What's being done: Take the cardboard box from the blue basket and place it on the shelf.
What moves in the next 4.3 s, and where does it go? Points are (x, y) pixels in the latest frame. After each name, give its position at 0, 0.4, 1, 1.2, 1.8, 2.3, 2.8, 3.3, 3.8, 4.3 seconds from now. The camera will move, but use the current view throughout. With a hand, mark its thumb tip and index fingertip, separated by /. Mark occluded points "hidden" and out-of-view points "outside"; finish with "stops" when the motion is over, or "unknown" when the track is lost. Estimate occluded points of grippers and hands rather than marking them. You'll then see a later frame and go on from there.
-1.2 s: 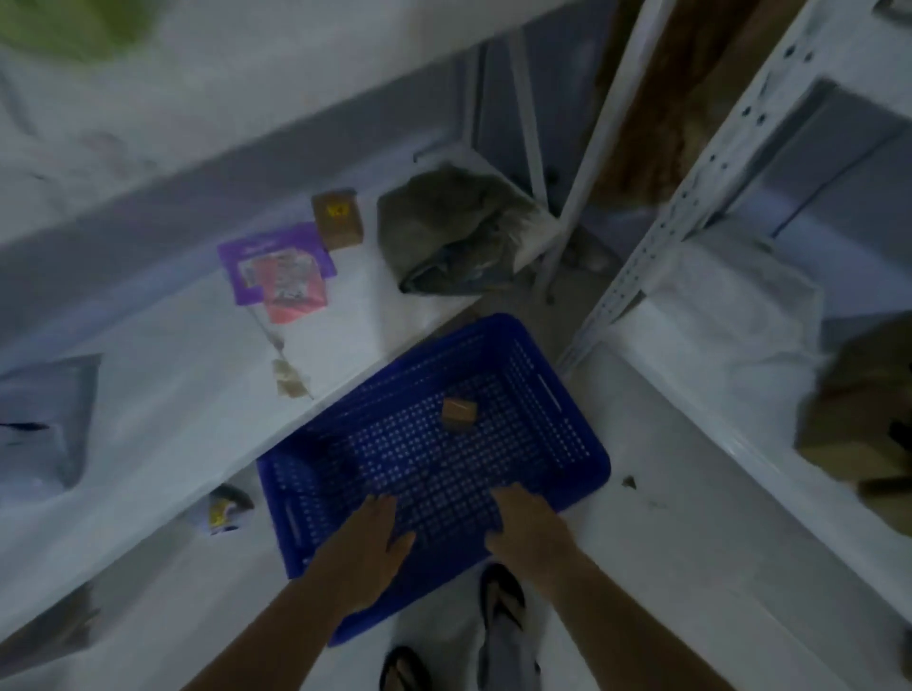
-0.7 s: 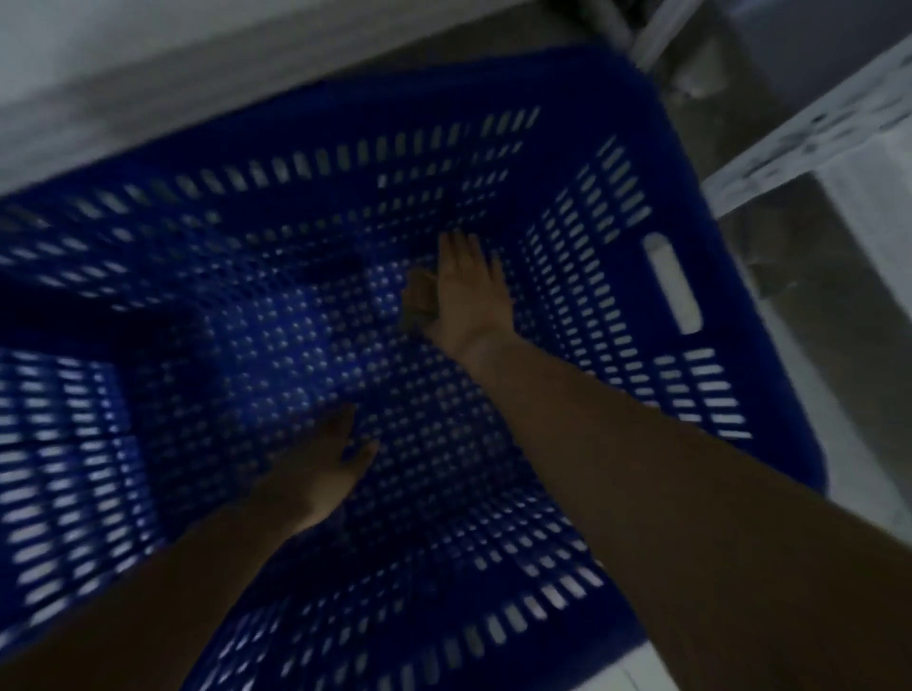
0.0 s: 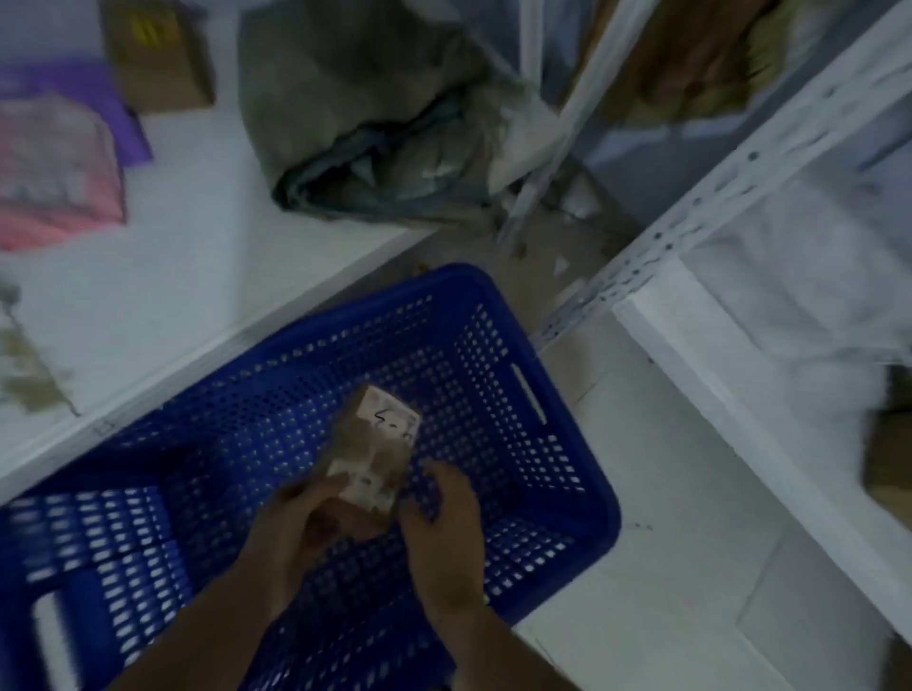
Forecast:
small cardboard box with white label marked 4-3: (369, 459) (447, 437) hidden hidden hidden hidden hidden hidden hidden hidden
left hand: (356, 481)/(364, 497) (298, 410)/(377, 413) unknown
right hand: (400, 485)/(420, 449) (562, 408)/(542, 381) unknown

